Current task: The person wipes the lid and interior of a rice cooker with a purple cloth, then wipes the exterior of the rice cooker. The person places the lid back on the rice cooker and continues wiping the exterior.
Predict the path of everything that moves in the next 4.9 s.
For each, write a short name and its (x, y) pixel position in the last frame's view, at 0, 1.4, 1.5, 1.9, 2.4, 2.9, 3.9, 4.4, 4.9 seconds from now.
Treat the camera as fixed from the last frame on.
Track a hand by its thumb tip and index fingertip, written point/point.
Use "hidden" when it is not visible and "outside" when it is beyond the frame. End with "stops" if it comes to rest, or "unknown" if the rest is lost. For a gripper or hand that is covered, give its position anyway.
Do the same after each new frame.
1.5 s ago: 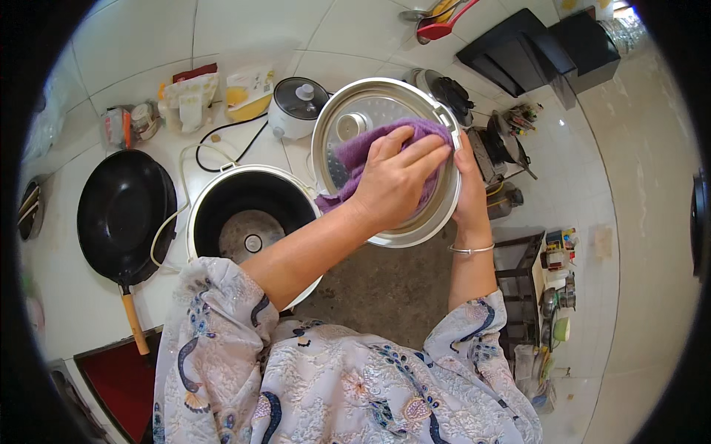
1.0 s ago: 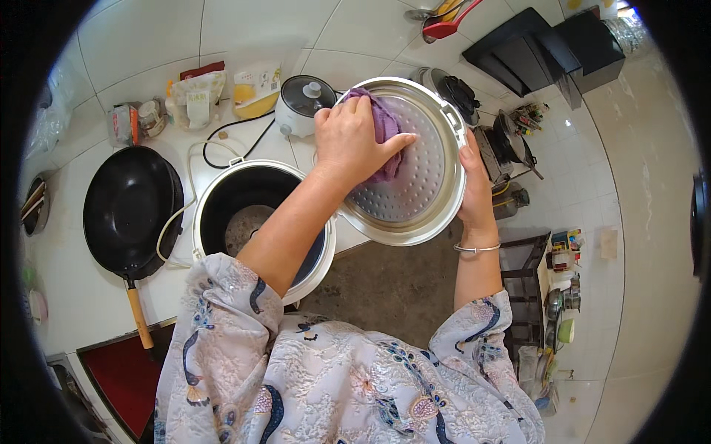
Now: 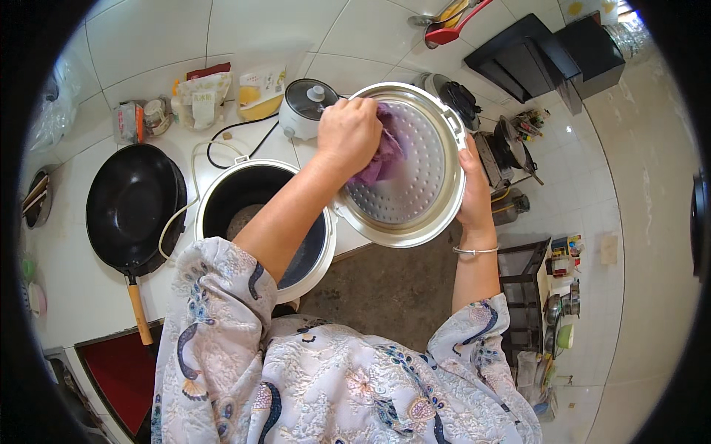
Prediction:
purple cloth: (380, 147) (325, 160) (336, 159) (325, 184) (333, 187) (319, 165) (323, 234) (347, 206) (337, 212)
left hand: (373, 118)/(373, 114) (349, 159)/(348, 127) (346, 135)/(351, 109) (354, 185)/(362, 163) (372, 191)/(370, 160) (339, 171)/(341, 141) (358, 229)/(364, 213) (343, 192)/(365, 176) (364, 227)/(353, 194)
right hand: (465, 146)/(447, 123) (460, 159)/(452, 126) (452, 168)/(451, 125) (458, 170)/(454, 127) (456, 169)/(453, 128) (452, 171)/(449, 124) (446, 162)/(443, 116) (457, 160)/(451, 123) (454, 163)/(450, 123)

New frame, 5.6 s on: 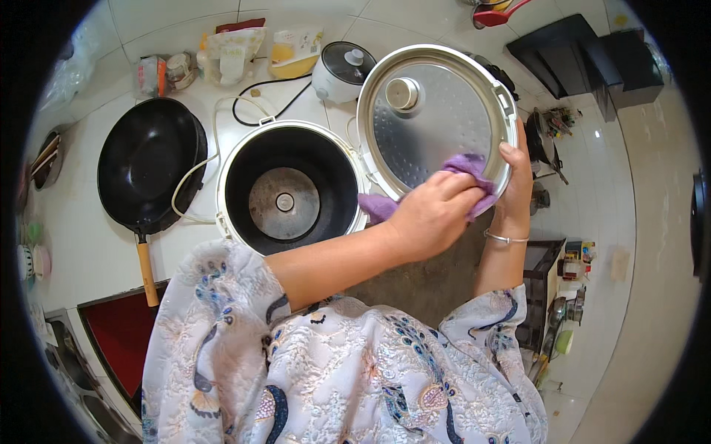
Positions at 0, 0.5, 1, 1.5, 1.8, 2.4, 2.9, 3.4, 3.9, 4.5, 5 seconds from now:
purple cloth: (450, 183) (386, 180) (447, 184) (441, 168) (427, 193) (369, 202) (193, 116) (135, 162) (215, 168) (257, 165) (308, 168)
rice cooker lid with dimpled metal lining: (435, 131) (440, 134) (438, 133) (437, 131) (436, 133) (432, 129) (438, 131) (442, 131) (446, 128) stops
left hand: (464, 218)/(484, 193) (377, 192)/(384, 183) (435, 209)/(449, 187) (468, 203)/(492, 183) (418, 230)/(441, 213) (367, 177)/(368, 172) (155, 92)/(170, 80) (97, 149)/(110, 135) (164, 149)/(185, 120) (231, 139)/(244, 133) (269, 158)/(277, 151)
right hand: (505, 145)/(500, 104) (510, 145)/(500, 109) (509, 140)/(499, 107) (521, 133)/(500, 105) (517, 132)/(500, 104) (510, 132)/(494, 97) (499, 147)/(502, 102) (490, 175)/(519, 115) (503, 171)/(533, 135) (431, 207)/(453, 176) (344, 174)/(335, 160)

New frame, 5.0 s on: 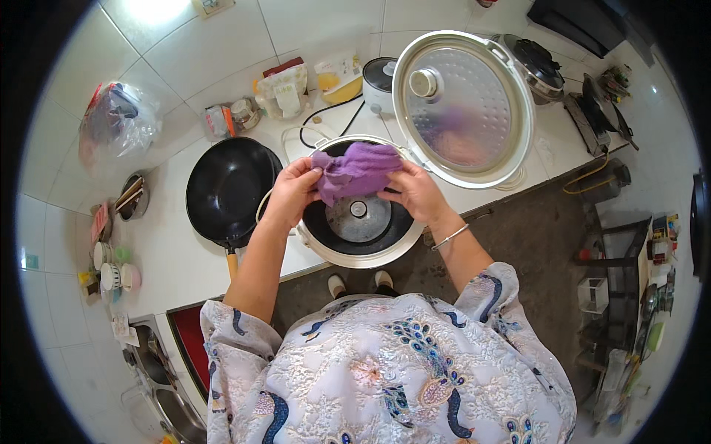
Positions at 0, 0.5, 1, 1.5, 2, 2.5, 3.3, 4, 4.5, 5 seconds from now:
purple cloth: (355, 172) (364, 179) (363, 186) (375, 177) (360, 179) (389, 197) (320, 172) (347, 189) (373, 206) (340, 182)
left hand: (321, 169)/(327, 163) (359, 178)/(355, 164) (358, 182)/(361, 168) (370, 176)/(363, 163) (355, 175)/(349, 167) (388, 196)/(383, 180) (344, 191)/(344, 183) (332, 240)/(330, 233) (359, 194)/(377, 186) (328, 176)/(339, 164)
right hand: (388, 173)/(380, 162) (374, 192)/(361, 183) (392, 199)/(383, 189) (511, 104)/(534, 68) (419, 212)/(416, 186) (417, 223)/(418, 184) (418, 218)/(419, 182) (417, 217)/(418, 183) (419, 214)/(420, 181) (390, 215)/(390, 181)

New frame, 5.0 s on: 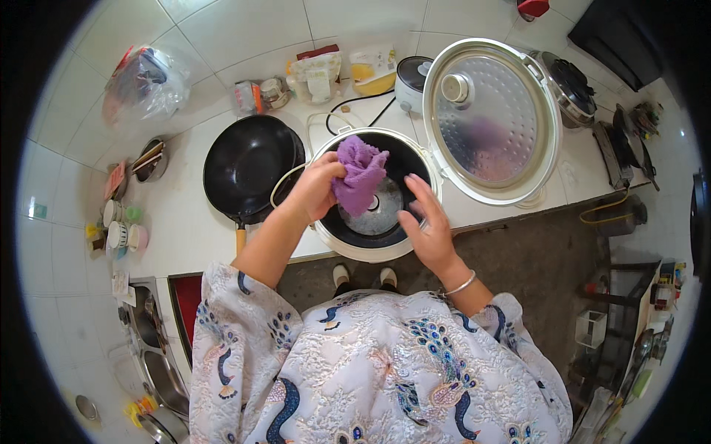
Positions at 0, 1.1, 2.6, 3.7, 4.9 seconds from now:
purple cloth: (359, 174) (387, 238) (319, 156) (308, 191) (321, 188)
left hand: (348, 166)/(360, 156) (316, 163)/(322, 153) (313, 198)/(311, 186) (343, 233)/(305, 203) (346, 229)/(309, 202)
right hand: (403, 215)/(409, 181) (394, 239)/(382, 244) (328, 176)/(321, 170) (326, 193)/(314, 192) (321, 183)/(313, 183)

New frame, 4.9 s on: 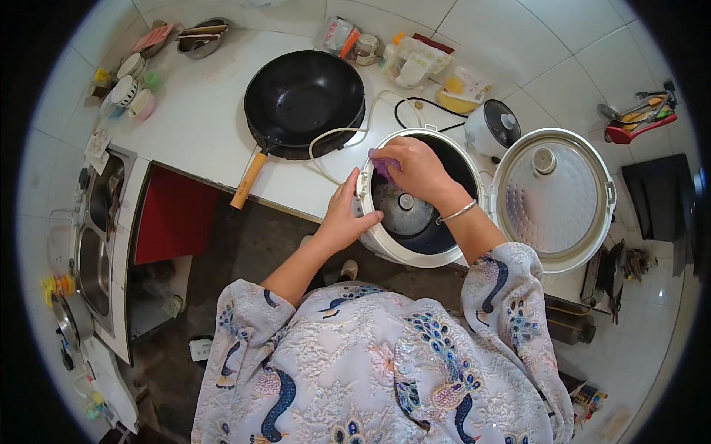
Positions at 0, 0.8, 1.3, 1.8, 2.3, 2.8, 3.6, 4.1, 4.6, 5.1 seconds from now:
purple cloth: (384, 165) (394, 157) (387, 153) (380, 154) (387, 155) (395, 154) (412, 152) (451, 206) (464, 251) (479, 199)
large white rice cooker: (422, 198) (423, 197) (421, 197) (421, 197) (421, 197) (420, 197) (415, 195) (417, 192) (417, 194) (407, 188)
left hand: (380, 215)/(354, 169) (380, 216)/(356, 170) (377, 215)/(354, 170) (378, 215)/(354, 171) (377, 215)/(354, 171) (376, 213)/(353, 170) (367, 166)/(374, 128) (367, 165)/(377, 130) (372, 161)/(375, 132) (370, 147)/(366, 117)
right hand: (388, 161)/(379, 157) (395, 153)/(389, 152) (394, 155)/(385, 148) (388, 163)/(377, 153) (389, 158)/(377, 150) (397, 151)/(385, 143) (415, 135)/(406, 131) (467, 183)/(467, 180) (489, 241)/(490, 229) (459, 192)/(464, 188)

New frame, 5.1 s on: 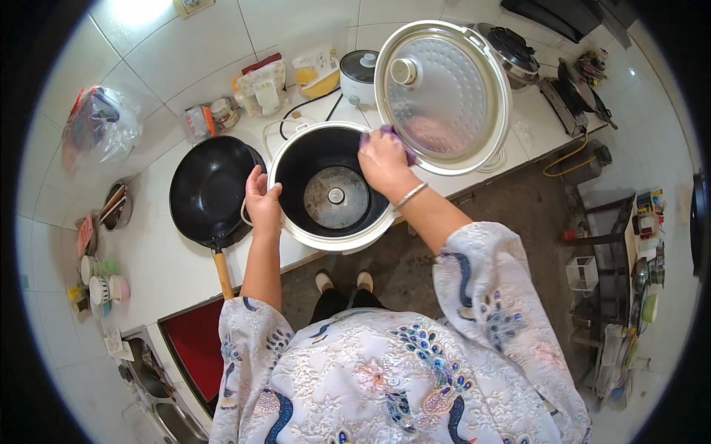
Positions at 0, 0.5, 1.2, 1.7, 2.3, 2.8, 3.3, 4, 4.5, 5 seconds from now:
purple cloth: (391, 144) (429, 203) (396, 141) (388, 165) (376, 139) (372, 151) (367, 163) (436, 222) (429, 207) (393, 193)
large white rice cooker: (334, 186) (342, 184) (351, 185) (329, 181) (333, 180) (330, 180) (329, 182) (322, 188) (320, 193) (330, 179)
rice cooker lid with dimpled metal lining: (443, 97) (446, 96) (493, 182) (458, 120) (449, 106) (438, 97) (436, 97) (409, 82) stops
left hand: (279, 184)/(259, 166) (292, 176)/(294, 152) (300, 155)/(307, 121) (272, 171)/(274, 136) (276, 173)/(274, 142) (274, 177)/(271, 148) (273, 179)/(269, 149) (268, 192)/(266, 163) (264, 190)/(255, 164) (366, 187)/(372, 185)
right hand: (371, 155)/(372, 148) (436, 200)/(434, 185) (401, 148)/(403, 128) (395, 154)/(391, 154) (383, 140)/(379, 136) (376, 143)/(375, 144) (365, 146)/(365, 142) (436, 204)/(437, 201) (430, 188)/(426, 190) (419, 193)/(405, 173)

